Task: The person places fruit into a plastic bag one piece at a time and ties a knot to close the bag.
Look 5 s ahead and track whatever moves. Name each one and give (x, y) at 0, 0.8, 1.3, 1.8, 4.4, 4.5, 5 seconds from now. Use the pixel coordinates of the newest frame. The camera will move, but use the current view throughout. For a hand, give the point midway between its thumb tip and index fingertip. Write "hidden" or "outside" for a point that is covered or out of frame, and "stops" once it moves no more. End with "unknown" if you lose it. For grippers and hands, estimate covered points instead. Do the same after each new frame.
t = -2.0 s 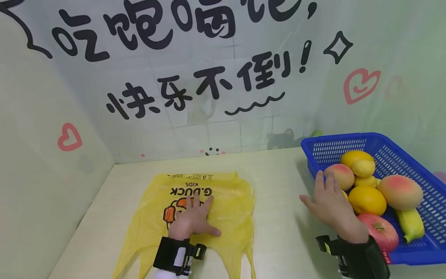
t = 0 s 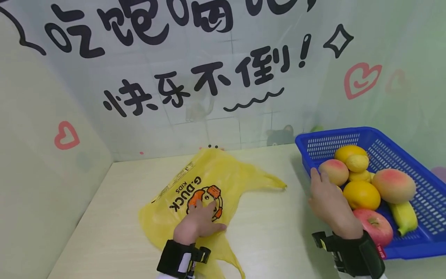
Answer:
yellow plastic bag: (202, 203) (206, 220) (207, 220) (206, 222) (209, 220) stops
large peach: (394, 186) (394, 186) (394, 186) (394, 186) (382, 179) (381, 176) (338, 158)
left hand: (218, 211) (228, 227) (236, 211) (225, 210) (210, 188) stops
right hand: (305, 179) (303, 184) (301, 183) (298, 182) (371, 173) (369, 170) (325, 153)

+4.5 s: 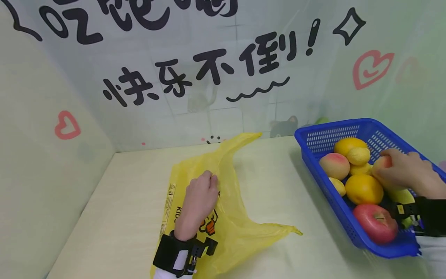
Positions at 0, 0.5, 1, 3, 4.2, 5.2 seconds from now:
yellow plastic bag: (213, 213) (213, 212) (215, 210) (203, 204) (213, 205) (216, 204)
large peach: (388, 170) (346, 152) (277, 179) hidden (220, 218) (220, 218)
left hand: (214, 180) (214, 180) (215, 178) (163, 161) (184, 164) (185, 164)
right hand: (375, 163) (331, 146) (269, 171) unknown

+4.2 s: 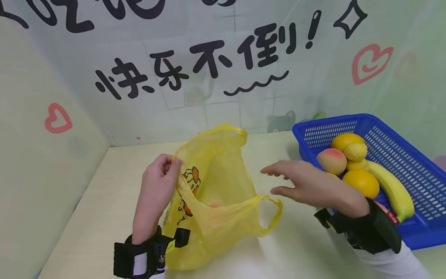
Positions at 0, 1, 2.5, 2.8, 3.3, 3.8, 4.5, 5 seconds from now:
orange: (361, 185) (361, 185) (360, 185) (360, 178) (352, 161) (326, 154) (262, 176) (227, 186)
left hand: (181, 160) (182, 160) (184, 160) (184, 160) (184, 161) (187, 161) (189, 161) (192, 162)
right hand: (262, 181) (357, 182) (342, 180) (341, 176) (333, 160) (309, 155) (251, 175) (217, 184)

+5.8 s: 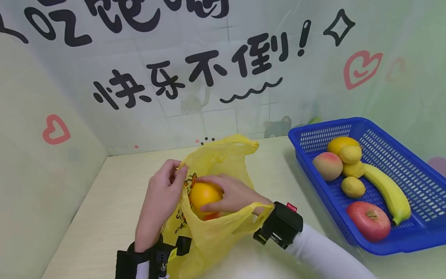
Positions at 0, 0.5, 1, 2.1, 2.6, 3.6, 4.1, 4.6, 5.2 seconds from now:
left hand: (186, 168) (179, 166) (173, 164) stops
right hand: (197, 193) (198, 195) (200, 199) (211, 195) (251, 167) (302, 145) (305, 157) (305, 162) (306, 164)

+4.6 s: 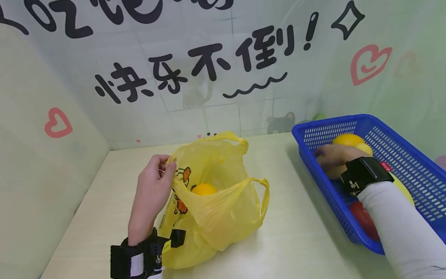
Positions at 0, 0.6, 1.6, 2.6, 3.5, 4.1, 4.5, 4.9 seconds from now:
small peach: (332, 165) (333, 166) (336, 154) (293, 136) (233, 156) (221, 171) (214, 167) (218, 167)
left hand: (174, 160) (175, 160) (175, 159) (175, 159) (177, 159) (178, 159) (183, 160) (184, 161)
right hand: (309, 160) (310, 161) (315, 149) (275, 132) (220, 155) (210, 170) (202, 167) (205, 166)

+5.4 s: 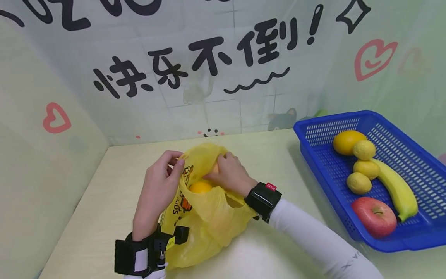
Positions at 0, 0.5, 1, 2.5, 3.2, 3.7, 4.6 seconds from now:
small yellow lemon: (367, 169) (367, 169) (367, 169) (367, 169) (367, 169) (362, 169) (357, 168)
right hand: (207, 166) (203, 169) (209, 170) (349, 160) unknown

